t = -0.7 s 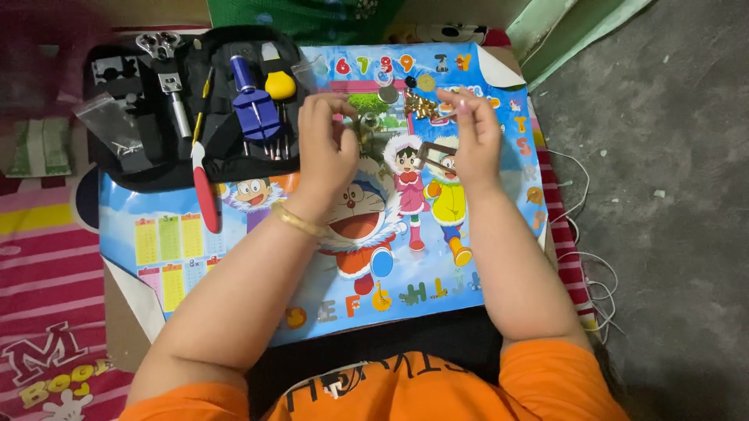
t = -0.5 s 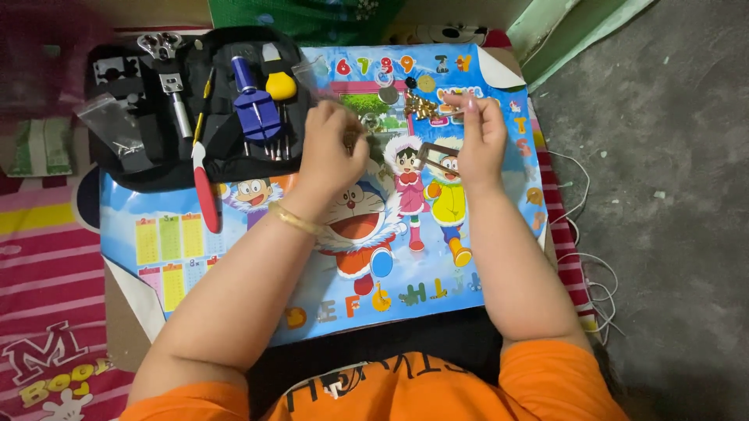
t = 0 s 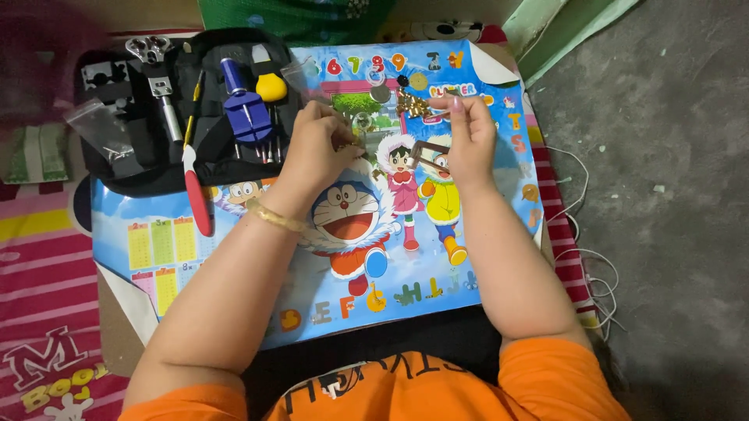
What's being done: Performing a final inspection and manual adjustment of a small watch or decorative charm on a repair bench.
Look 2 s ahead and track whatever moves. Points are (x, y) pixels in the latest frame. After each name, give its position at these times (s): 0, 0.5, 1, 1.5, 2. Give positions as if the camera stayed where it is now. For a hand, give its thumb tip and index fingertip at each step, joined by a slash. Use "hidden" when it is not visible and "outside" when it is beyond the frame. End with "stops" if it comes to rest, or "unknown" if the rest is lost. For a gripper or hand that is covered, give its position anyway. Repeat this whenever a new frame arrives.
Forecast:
small gold watch: (346, 139) (350, 147) (357, 151) (367, 158) (371, 157)
thin metal pin tool: (437, 115) (431, 117) (405, 138) (390, 148) (388, 150)
left hand: (358, 149)/(350, 143) (365, 153)/(357, 149) (376, 152)/(375, 125) (380, 163)/(387, 123) (381, 162)/(390, 119)
right hand: (457, 101)/(445, 116) (447, 106)/(435, 120) (422, 121)/(413, 133) (399, 138)/(395, 142) (396, 143)/(394, 145)

